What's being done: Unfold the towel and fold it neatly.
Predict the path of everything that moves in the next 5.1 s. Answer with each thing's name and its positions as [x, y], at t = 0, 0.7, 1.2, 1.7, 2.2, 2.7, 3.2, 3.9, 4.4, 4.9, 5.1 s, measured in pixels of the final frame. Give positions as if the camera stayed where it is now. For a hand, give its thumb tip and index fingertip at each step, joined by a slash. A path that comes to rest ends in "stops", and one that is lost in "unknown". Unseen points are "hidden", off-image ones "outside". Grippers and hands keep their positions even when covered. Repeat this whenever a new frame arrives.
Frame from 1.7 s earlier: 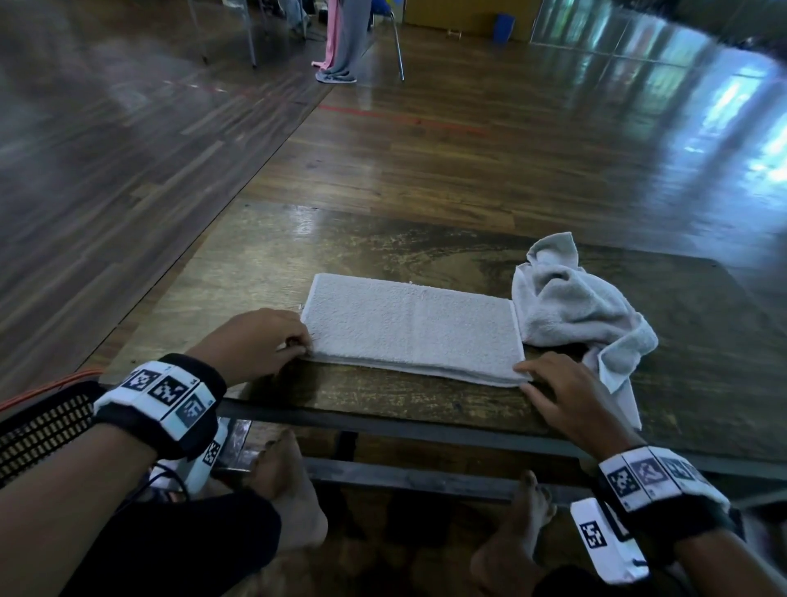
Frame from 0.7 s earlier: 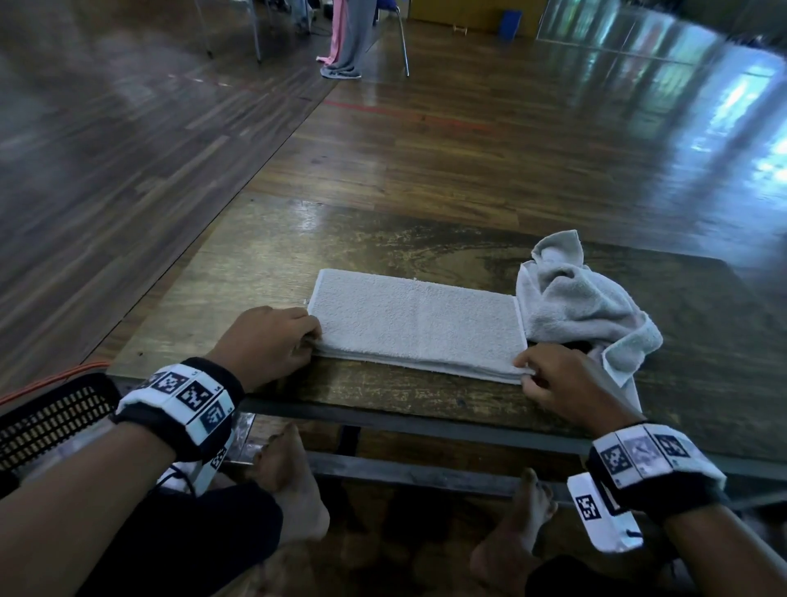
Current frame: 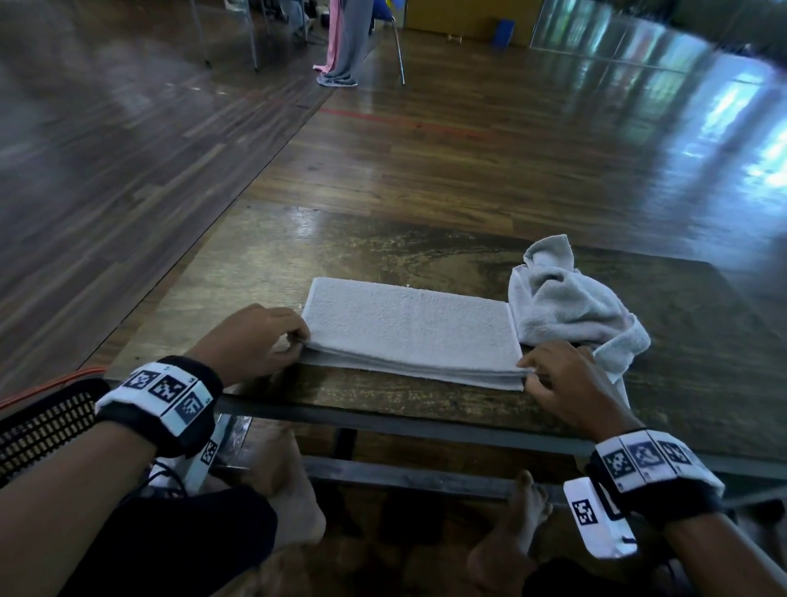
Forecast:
white towel with checkered stripe: [411, 330] [408, 352] [407, 349] [390, 350] [427, 356] [303, 298] [347, 315] [348, 316] [356, 323] [374, 351] [404, 368]
left hand: [297, 349]/[304, 345] [318, 357]/[299, 363] [388, 352]/[381, 314] [288, 354]/[272, 343] [310, 366]/[284, 367] [239, 283]/[231, 267] [369, 363]/[367, 343] [364, 387]/[364, 361] [330, 299]/[337, 298] [357, 334]/[327, 346] [388, 358]/[368, 364]
right hand: [527, 380]/[521, 371] [499, 378]/[517, 401] [435, 365]/[441, 330] [409, 324]/[427, 306] [325, 295]/[325, 292] [324, 212]/[319, 208] [403, 287]/[397, 285] [407, 294]/[406, 292] [392, 341]/[385, 328] [414, 348]/[407, 345] [438, 336]/[428, 324]

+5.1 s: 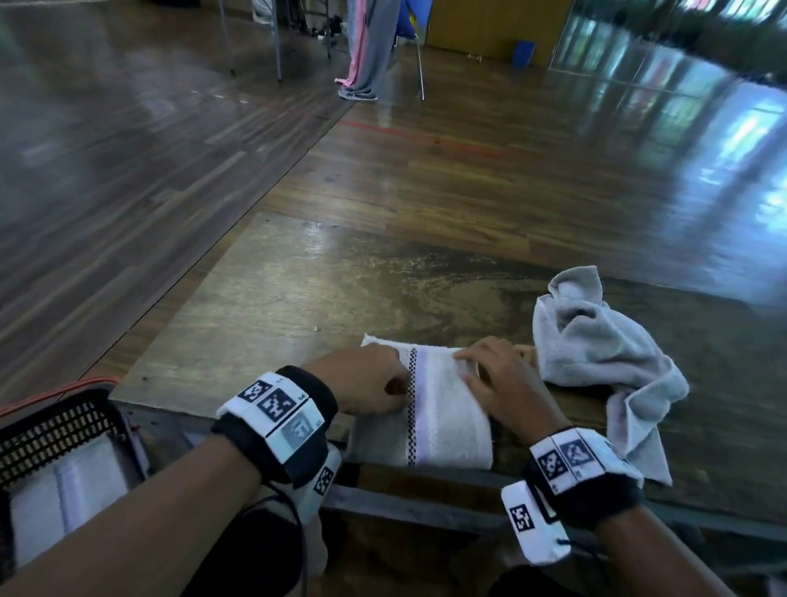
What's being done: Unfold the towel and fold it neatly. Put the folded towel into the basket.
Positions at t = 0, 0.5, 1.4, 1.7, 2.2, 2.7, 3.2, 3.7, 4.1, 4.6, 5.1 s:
white towel with checkered stripe: [424, 404] [419, 403] [420, 400] [424, 402] [423, 396] [421, 395] [414, 380] [346, 424] hidden hidden outside
left hand: [408, 393]/[386, 398] [377, 347]/[388, 343] [369, 334]/[369, 338] [394, 349]/[398, 353] [409, 358]/[402, 326] [364, 355]/[349, 367] [373, 360]/[361, 373] [261, 391]/[273, 380] unknown
right hand: [461, 371]/[451, 357] [462, 357]/[464, 356] [463, 349]/[450, 353] [451, 361]/[449, 355] [433, 371]/[440, 338] [497, 366]/[496, 388] [456, 362]/[461, 387] [442, 422]/[419, 392] unknown

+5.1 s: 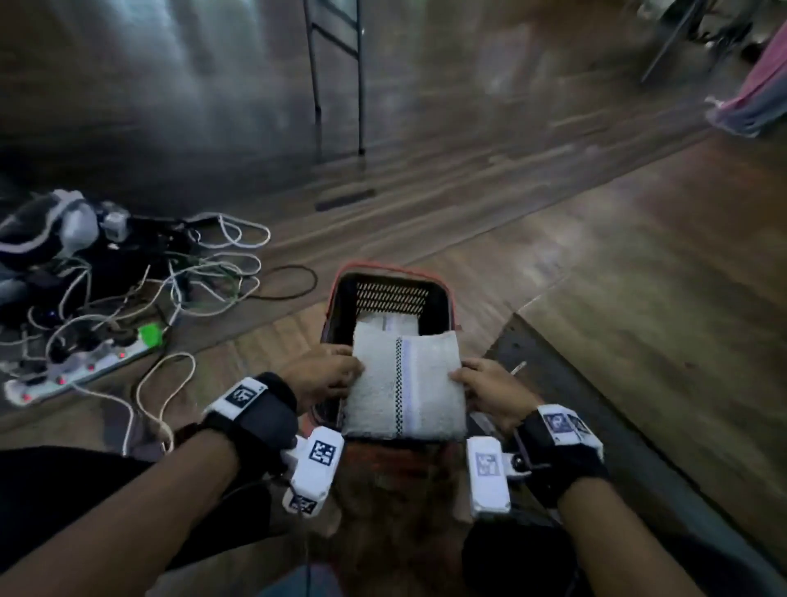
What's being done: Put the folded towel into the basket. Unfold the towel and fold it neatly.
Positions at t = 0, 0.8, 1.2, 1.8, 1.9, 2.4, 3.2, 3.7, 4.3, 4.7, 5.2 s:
white towel with checkered stripe: [405, 384] [390, 330] [390, 331] [389, 330] [387, 333] [389, 332] [396, 344] [396, 344] hidden hidden hidden
left hand: [362, 370]/[362, 363] [362, 325]/[358, 325] [366, 329]/[358, 316] [379, 326]/[375, 307] [378, 329]/[373, 310] [380, 329]/[371, 308] [566, 168]/[518, 186] outside outside outside outside
right hand: [450, 371]/[440, 368] [415, 329]/[414, 327] [417, 335]/[418, 327] [401, 322]/[413, 303] [399, 330]/[414, 311] [397, 334]/[415, 313] [733, 243]/[744, 263] unknown

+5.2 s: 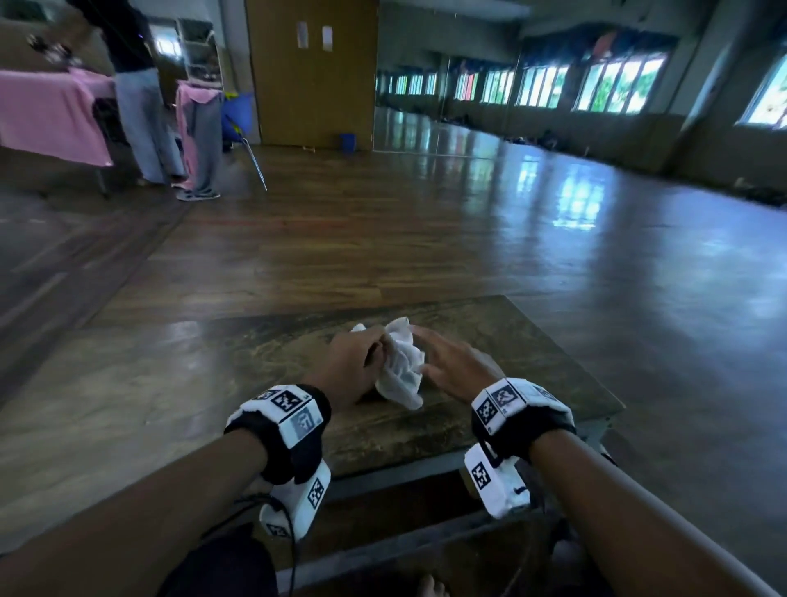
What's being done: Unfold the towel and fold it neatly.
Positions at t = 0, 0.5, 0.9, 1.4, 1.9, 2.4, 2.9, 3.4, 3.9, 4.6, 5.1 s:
white towel with checkered stripe: [398, 363] [307, 441] [321, 433] [282, 428] [294, 402] [340, 370] [358, 423] [314, 358] [328, 397] [341, 421] [294, 352]
left hand: [381, 350]/[391, 356] [311, 287]/[319, 294] [297, 257]/[299, 249] [214, 177]/[227, 172] [263, 212]/[265, 205] [176, 85]/[182, 94] [349, 273]/[316, 287] [220, 157]/[217, 167] [322, 230]/[323, 258] [301, 198]/[307, 215] [76, 73]/[102, 72]
right hand: [421, 368]/[410, 330] [339, 342]/[330, 310] [333, 313]/[331, 317] [358, 331]/[357, 328] [350, 305]/[344, 302] [430, 330]/[425, 334] [396, 268]/[391, 268] [430, 322]/[445, 328] [383, 287]/[389, 287] [350, 269]/[361, 271] [428, 267]/[439, 277]

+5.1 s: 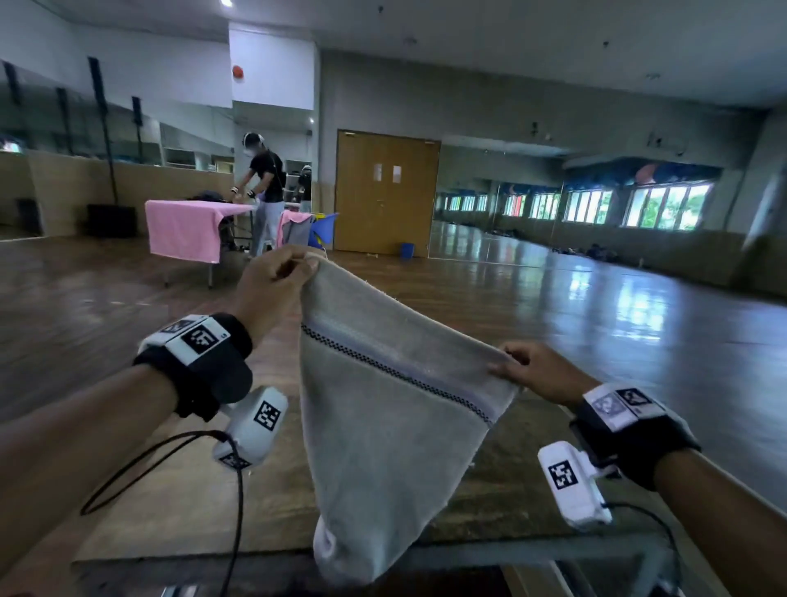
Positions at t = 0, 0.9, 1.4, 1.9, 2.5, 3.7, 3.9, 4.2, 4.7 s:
white towel with checkered stripe: [387, 418] [352, 258] [347, 294] [341, 287] [340, 477] [334, 531] [334, 534] stops
left hand: [314, 261]/[323, 259] outside [217, 105]/[214, 106] [226, 152]/[225, 166] [255, 402]/[254, 404] [262, 462]/[262, 464] [264, 466]/[265, 469] [265, 475]/[263, 478] [274, 474]/[271, 475]
right hand: [482, 367]/[490, 374] [506, 29]/[517, 23] [452, 139]/[452, 140] [465, 175]/[465, 178] [420, 390]/[420, 392] [414, 462]/[412, 466] [412, 464]/[414, 466] [415, 476]/[415, 474] [420, 484]/[418, 482]

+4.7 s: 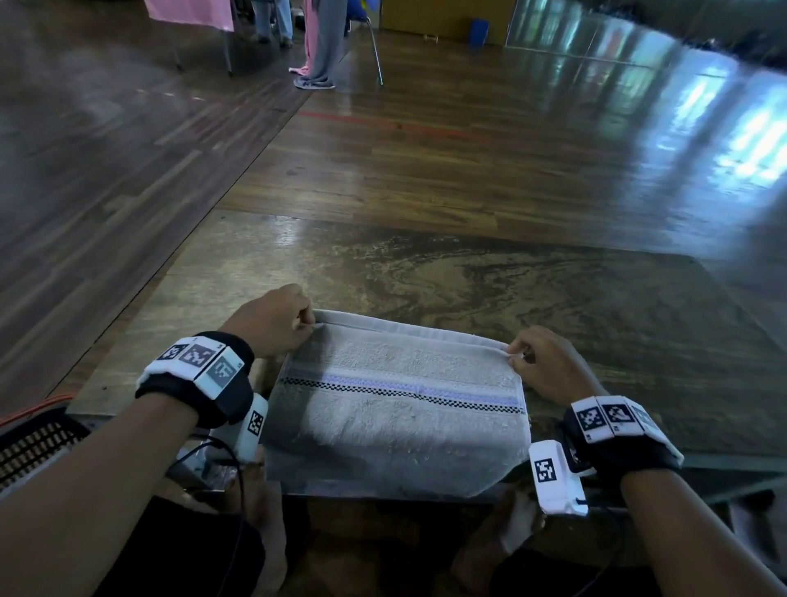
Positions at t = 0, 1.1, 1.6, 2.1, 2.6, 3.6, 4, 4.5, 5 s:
white towel with checkered stripe: [401, 409] [436, 477] [411, 399] [402, 331] [389, 382] [390, 391] [396, 365] [420, 271] [409, 305]
left hand: [313, 327]/[308, 328] [210, 341]/[214, 344] [151, 158]/[167, 162] [226, 295]/[224, 303] [270, 356]/[276, 354] [276, 382]/[280, 374] [259, 305]/[259, 296] [125, 56]/[119, 26] [149, 83]/[175, 76]
right hand: [511, 359]/[510, 357] [687, 400]/[697, 407] [696, 240]/[688, 239] [581, 320]/[567, 315] [509, 374]/[501, 375] [504, 388]/[498, 384] [550, 335]/[534, 318] [735, 187]/[739, 167] [674, 157]/[670, 143]

